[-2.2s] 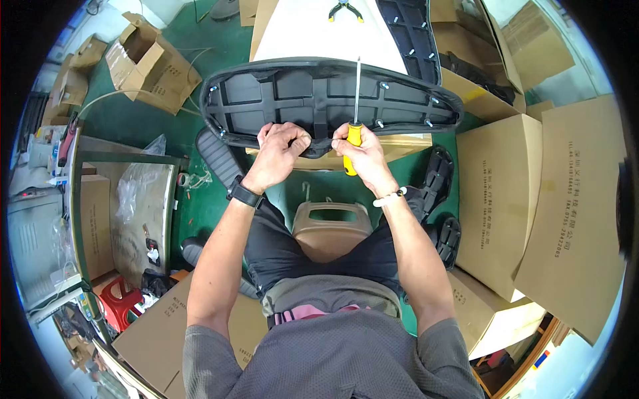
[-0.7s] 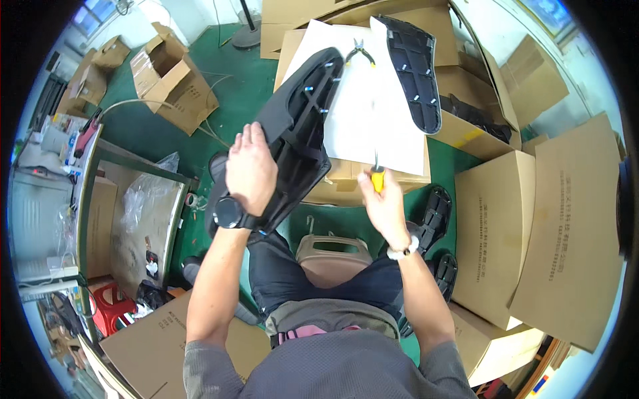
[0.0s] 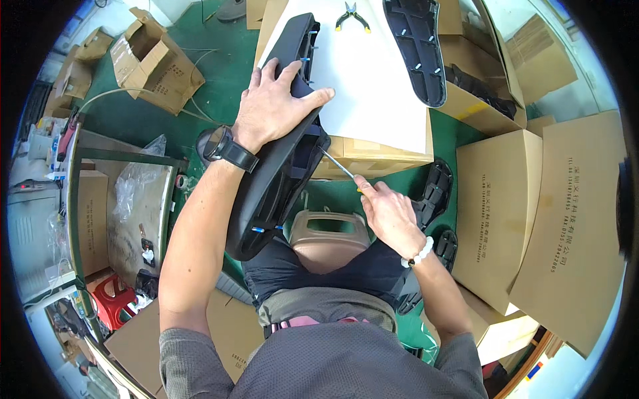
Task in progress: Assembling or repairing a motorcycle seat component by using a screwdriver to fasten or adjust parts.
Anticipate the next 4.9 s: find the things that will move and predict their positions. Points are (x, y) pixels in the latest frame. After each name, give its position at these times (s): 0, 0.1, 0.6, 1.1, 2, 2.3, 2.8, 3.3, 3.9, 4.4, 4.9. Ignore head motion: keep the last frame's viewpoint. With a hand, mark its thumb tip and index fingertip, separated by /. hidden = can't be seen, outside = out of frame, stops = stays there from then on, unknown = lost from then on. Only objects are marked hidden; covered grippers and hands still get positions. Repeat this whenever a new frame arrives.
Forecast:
black motorcycle seat: (282, 148) (281, 150) (284, 155) (286, 151) (277, 150) (279, 153) (277, 147) (259, 130) (279, 132) (272, 142) (279, 143)
yellow-handled screwdriver: (353, 179) (354, 175) (357, 171) (355, 171) (351, 171) (351, 166) (343, 177) (353, 182) (362, 198) (362, 195) (358, 200)
left hand: (329, 97)/(292, 63) (331, 99)/(295, 62) (336, 112)/(299, 65) (327, 110)/(293, 64) (316, 109)/(286, 66) (317, 111)/(290, 68) (317, 108)/(290, 68) (262, 170)/(231, 122) (269, 184)/(250, 129) (224, 233)/(203, 203) (225, 221)/(212, 208)
right hand: (370, 202)/(360, 179) (371, 199)/(360, 175) (378, 196)/(360, 170) (374, 194)/(360, 171) (371, 189)/(357, 170) (372, 186)/(354, 164) (357, 195)/(347, 173) (363, 198)/(357, 175) (383, 224)/(374, 195) (381, 218)/(370, 190) (373, 224)/(365, 196)

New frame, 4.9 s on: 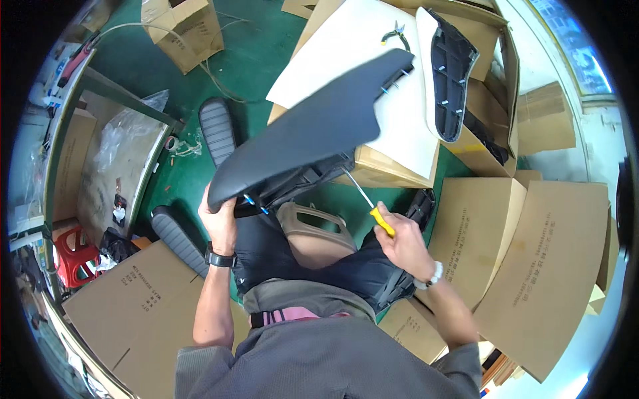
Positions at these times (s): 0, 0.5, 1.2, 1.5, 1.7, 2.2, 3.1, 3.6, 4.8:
yellow-handled screwdriver: (371, 205) (364, 201) (378, 212) (384, 211) (386, 209) (379, 202) (384, 201) (374, 188) (397, 164)
left hand: (236, 193)/(223, 177) (229, 179)/(224, 173) (242, 197)/(237, 189) (259, 210)/(242, 192) (269, 217)/(251, 191) (271, 216)/(258, 197) (272, 217)/(263, 197) (256, 206)/(260, 193) (277, 216)/(272, 203)
right hand: (380, 229)/(380, 203) (364, 221)/(372, 201) (380, 238)/(393, 216) (388, 236)/(395, 211) (393, 235)/(395, 210) (386, 228)/(390, 204) (388, 223)/(393, 201) (363, 205)/(373, 195) (369, 177)/(379, 178)

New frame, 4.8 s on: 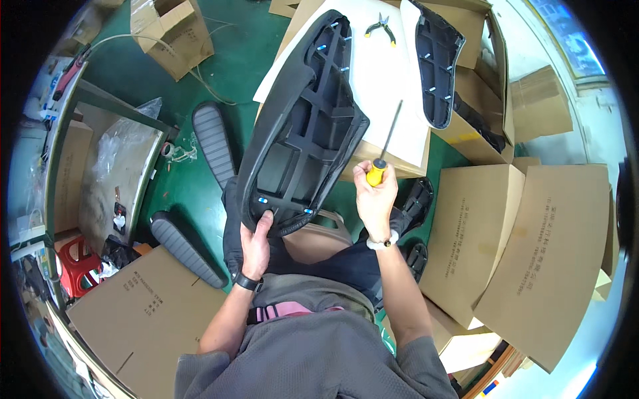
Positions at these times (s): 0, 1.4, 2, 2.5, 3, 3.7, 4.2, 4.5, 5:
black motorcycle seat: (305, 125) (308, 125) (306, 123) (319, 127) (312, 124) (319, 129) (321, 126) stops
yellow-handled screwdriver: (383, 154) (387, 122) (380, 122) (380, 214) (361, 209) (367, 208) (368, 207) (369, 206) (372, 204)
left hand: (266, 214)/(262, 202) (276, 216)/(264, 200) (279, 216)/(267, 200) (307, 213)/(274, 178) (307, 213)/(282, 186) (325, 214)/(298, 187) stops
right hand: (355, 169)/(365, 169) (364, 128)/(367, 135) (361, 135)/(370, 135) (367, 217)/(368, 214) (348, 208)/(350, 205) (354, 208)/(356, 204) (353, 208)/(355, 201) (354, 207)/(356, 199) (357, 205)/(360, 199)

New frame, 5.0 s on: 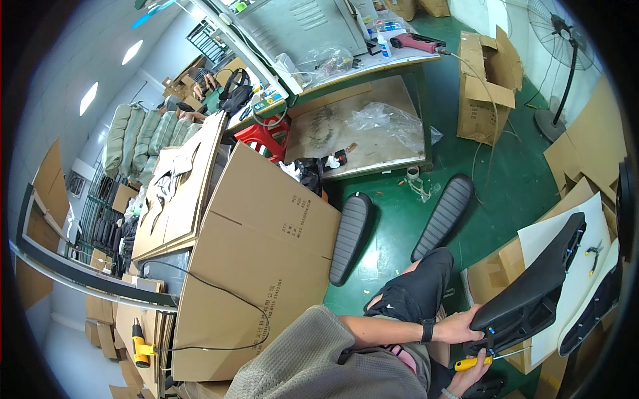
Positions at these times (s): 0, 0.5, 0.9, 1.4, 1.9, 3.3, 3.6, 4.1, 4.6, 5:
yellow-handled screwdriver: (489, 358) (489, 357) (489, 357) (488, 356) (488, 357) (482, 352) (478, 359) (479, 370) (497, 365) (509, 363)
left hand: (480, 335)/(483, 307) (480, 334)/(484, 304) (480, 331)/(488, 298) (486, 329)/(489, 294) (481, 328)/(489, 295) (489, 338)/(494, 293) (486, 337)/(496, 298) (477, 325)/(484, 286) (473, 326)/(481, 285) (482, 340)/(496, 295)
right hand: (485, 350)/(487, 348) (486, 349)/(487, 347) (485, 348)/(487, 346) (485, 347)/(487, 347) (485, 348)/(487, 348) (482, 346)/(480, 340) (482, 349)/(482, 346) (464, 375)/(475, 371) (483, 379)/(503, 366) (498, 382)/(513, 363)

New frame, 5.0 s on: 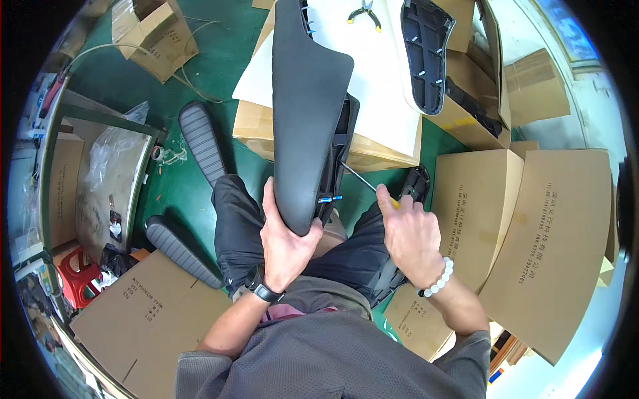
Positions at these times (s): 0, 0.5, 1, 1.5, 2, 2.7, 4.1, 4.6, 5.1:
black motorcycle seat: (310, 110) (304, 110) (296, 112) (298, 113) (303, 114) (301, 109) (290, 111) (289, 113) (294, 111)
yellow-handled screwdriver: (380, 193) (371, 196) (384, 196) (373, 187) (378, 184) (374, 196) (348, 197) (357, 198) (376, 219)
left hand: (314, 220)/(266, 177) (304, 220)/(270, 175) (284, 222)/(256, 184) (293, 222)/(260, 184) (301, 223)/(264, 186) (290, 222)/(265, 187) (276, 222)/(265, 195) (275, 220)/(265, 195) (285, 216)/(267, 192)
right hand: (394, 216)/(385, 187) (377, 216)/(375, 193) (396, 219)/(397, 191) (392, 212)/(382, 179) (399, 210)/(390, 178) (384, 218)/(386, 194) (346, 212)/(351, 207) (358, 215)/(365, 200) (387, 243)/(385, 217)

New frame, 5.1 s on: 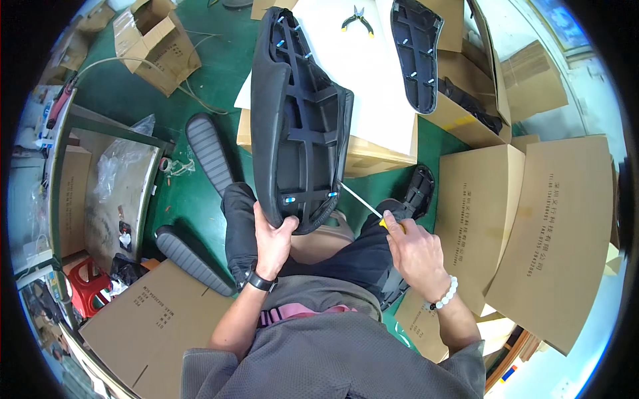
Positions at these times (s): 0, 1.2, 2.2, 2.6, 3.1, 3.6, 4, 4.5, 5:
black motorcycle seat: (297, 118) (285, 121) (303, 120) (305, 120) (299, 119) (301, 115) (298, 119) (287, 123) (278, 127)
yellow-handled screwdriver: (379, 216) (362, 231) (374, 239) (372, 225) (358, 237) (374, 229) (372, 232) (371, 235) (376, 230)
left hand: (292, 218)/(274, 195) (286, 219)/(279, 206) (310, 210)/(285, 192) (312, 212)/(290, 194) (298, 207)/(290, 191) (303, 207)/(290, 191) (302, 208)/(288, 194) (298, 209)/(293, 200) (279, 199)/(282, 188)
right hand: (392, 239)/(388, 214) (354, 233)/(348, 243) (386, 259)/(388, 232) (388, 242)/(385, 222) (364, 258)/(369, 238) (387, 249)/(388, 225) (383, 249)/(384, 230) (369, 255)/(374, 241) (370, 253)/(377, 241)

